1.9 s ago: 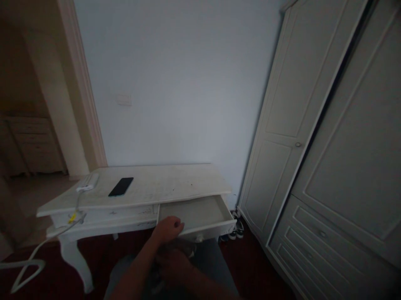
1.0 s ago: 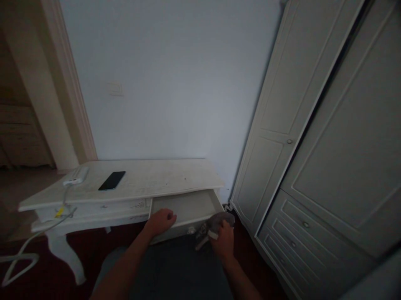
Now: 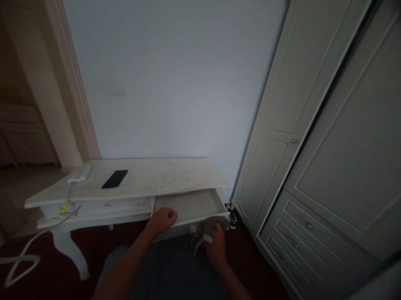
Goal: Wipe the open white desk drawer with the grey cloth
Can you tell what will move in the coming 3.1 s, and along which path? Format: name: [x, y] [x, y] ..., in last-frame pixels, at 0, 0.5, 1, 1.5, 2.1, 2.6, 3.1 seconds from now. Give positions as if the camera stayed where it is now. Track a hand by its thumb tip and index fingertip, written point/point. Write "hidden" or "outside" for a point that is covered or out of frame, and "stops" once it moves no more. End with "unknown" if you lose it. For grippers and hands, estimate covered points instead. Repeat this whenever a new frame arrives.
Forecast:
grey cloth: [209, 229] [171, 242] [192, 240] [256, 217] [223, 221] [222, 228] [228, 235]
right hand: [205, 237]/[204, 228] [151, 266]/[149, 255] [199, 239]/[198, 233] [260, 227]/[260, 222] [214, 230]/[218, 221] [223, 222]/[226, 222] [234, 221]/[237, 208]

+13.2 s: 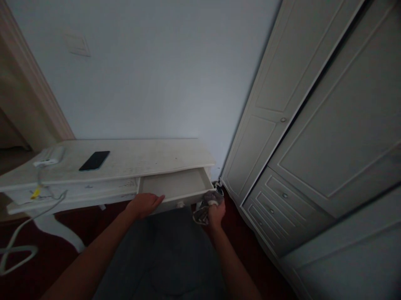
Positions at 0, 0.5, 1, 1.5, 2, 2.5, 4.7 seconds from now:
grey cloth: [207, 206] [205, 208] [198, 204] [192, 196] [190, 192] [203, 192] hidden
left hand: [164, 197]/[156, 207] [163, 197]/[156, 205] [163, 197]/[155, 206] [166, 204]/[157, 205] [165, 204]/[154, 206] [165, 204]/[156, 205] [188, 215]/[200, 208]
right hand: [210, 199]/[212, 193] [206, 200]/[208, 196] [202, 195]/[205, 193] [184, 192]/[186, 184] [186, 193]/[189, 183] [202, 197]/[201, 179] unknown

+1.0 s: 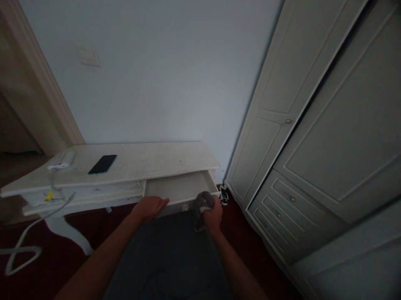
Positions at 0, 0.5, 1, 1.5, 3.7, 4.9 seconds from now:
grey cloth: [202, 206] [196, 198] [194, 194] [207, 193] hidden [212, 184]
left hand: [168, 198]/[160, 207] [171, 206]/[162, 207] [170, 206]/[159, 207] [170, 206]/[161, 207] [192, 217]/[205, 210] [156, 201]/[157, 203]
right hand: [207, 197]/[210, 195] [189, 193]/[191, 186] [190, 195]/[193, 184] [206, 199]/[205, 181] unknown

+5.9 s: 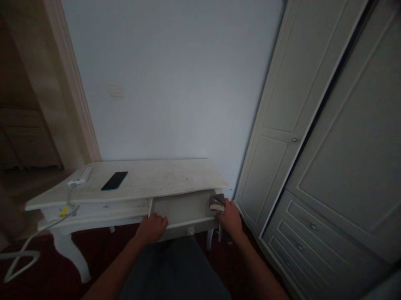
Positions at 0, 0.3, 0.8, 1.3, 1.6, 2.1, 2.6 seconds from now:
grey cloth: [217, 205] [180, 214] [204, 208] [194, 212] [155, 227] [158, 250] [163, 251]
left hand: [159, 225]/[165, 223] [160, 226]/[163, 224] [159, 225]/[165, 223] [161, 223]/[166, 221] [160, 201]/[168, 204] [168, 212]/[168, 222] unknown
right hand: [217, 214]/[219, 204] [184, 226]/[188, 210] [205, 217]/[208, 206] [196, 220]/[199, 208] [159, 237]/[164, 221] [148, 255]/[151, 252] [163, 251]/[161, 243]

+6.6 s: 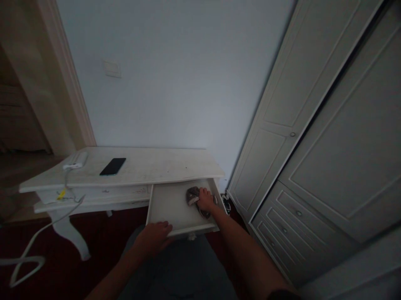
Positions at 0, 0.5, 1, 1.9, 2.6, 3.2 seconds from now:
grey cloth: [196, 198] [194, 195] [191, 192] [160, 207] [162, 219] [177, 225]

